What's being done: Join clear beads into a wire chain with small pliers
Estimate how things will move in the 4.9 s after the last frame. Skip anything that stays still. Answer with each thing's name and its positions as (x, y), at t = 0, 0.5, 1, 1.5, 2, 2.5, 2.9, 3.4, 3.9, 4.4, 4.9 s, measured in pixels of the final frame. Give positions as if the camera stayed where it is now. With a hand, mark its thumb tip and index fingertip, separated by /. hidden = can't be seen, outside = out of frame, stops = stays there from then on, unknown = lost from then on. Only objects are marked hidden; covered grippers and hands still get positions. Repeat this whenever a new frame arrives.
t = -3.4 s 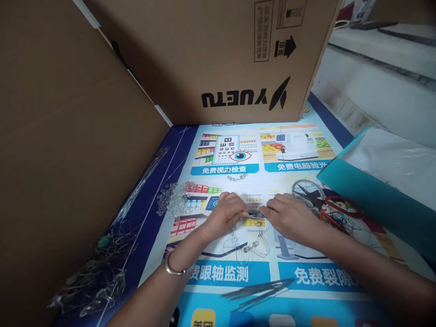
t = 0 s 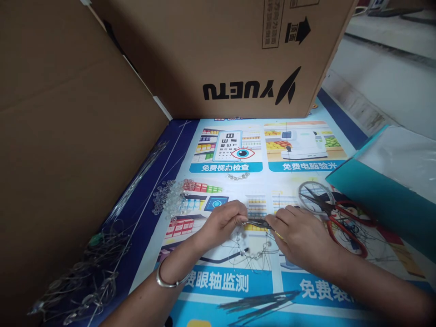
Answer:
small yellow-handled pliers: (265, 223) (265, 225) (264, 224) (265, 220) (265, 223) (268, 222) (273, 218) (270, 219) (272, 222) (272, 224) (271, 226)
wire chain with clear beads: (252, 252) (252, 251) (253, 248) (253, 247) (253, 251) (254, 248) (255, 241) (252, 242) (252, 246) (253, 252) (253, 253)
left hand: (245, 217)/(246, 222) (245, 217)/(245, 223) (245, 217)/(245, 223) (245, 216)/(246, 222) (247, 219)/(248, 225) (247, 215)/(250, 211) (252, 218)/(249, 208) (245, 207)/(246, 214) (245, 209)/(247, 220) (248, 212)/(246, 221) (248, 212)/(245, 224)

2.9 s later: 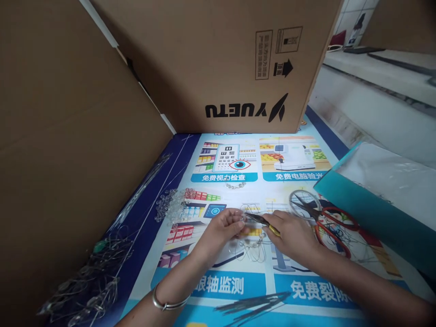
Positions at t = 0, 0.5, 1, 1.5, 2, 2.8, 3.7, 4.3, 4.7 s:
wire chain with clear beads: (249, 243) (246, 244) (246, 248) (247, 253) stops
left hand: (246, 221)/(244, 214) (240, 212)/(242, 219) (240, 214)/(242, 225) (243, 216)/(241, 226) (243, 217)/(241, 228) (241, 218)/(244, 214) (244, 219)/(244, 225) (243, 219)/(243, 223) (242, 226)/(246, 228)

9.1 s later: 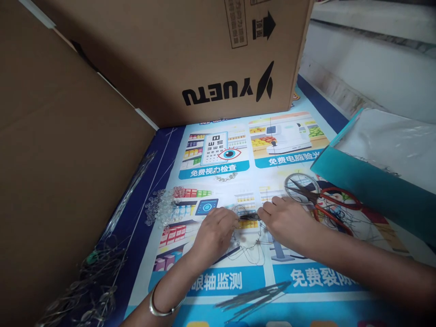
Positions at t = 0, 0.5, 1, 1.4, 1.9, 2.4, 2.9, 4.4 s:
left hand: (233, 225)/(239, 226) (233, 219)/(236, 223) (236, 212)/(236, 217) (238, 211)/(235, 218) (237, 212)/(235, 219) stops

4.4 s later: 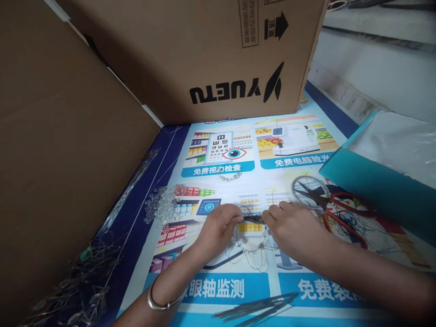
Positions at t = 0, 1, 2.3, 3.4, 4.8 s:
small yellow-handled pliers: (260, 220) (262, 218) (260, 218) (260, 219) (266, 211)
wire chain with clear beads: (250, 244) (250, 247) (250, 245) (251, 245) (241, 232)
left hand: (239, 215)/(242, 220) (239, 216)/(243, 217) (241, 215)/(242, 220) (241, 216)/(243, 221) (230, 211)/(233, 212)
right hand: (274, 225)/(272, 223) (280, 227)/(270, 217) (276, 224)/(270, 219) (275, 225)/(272, 224) (274, 218)/(265, 204)

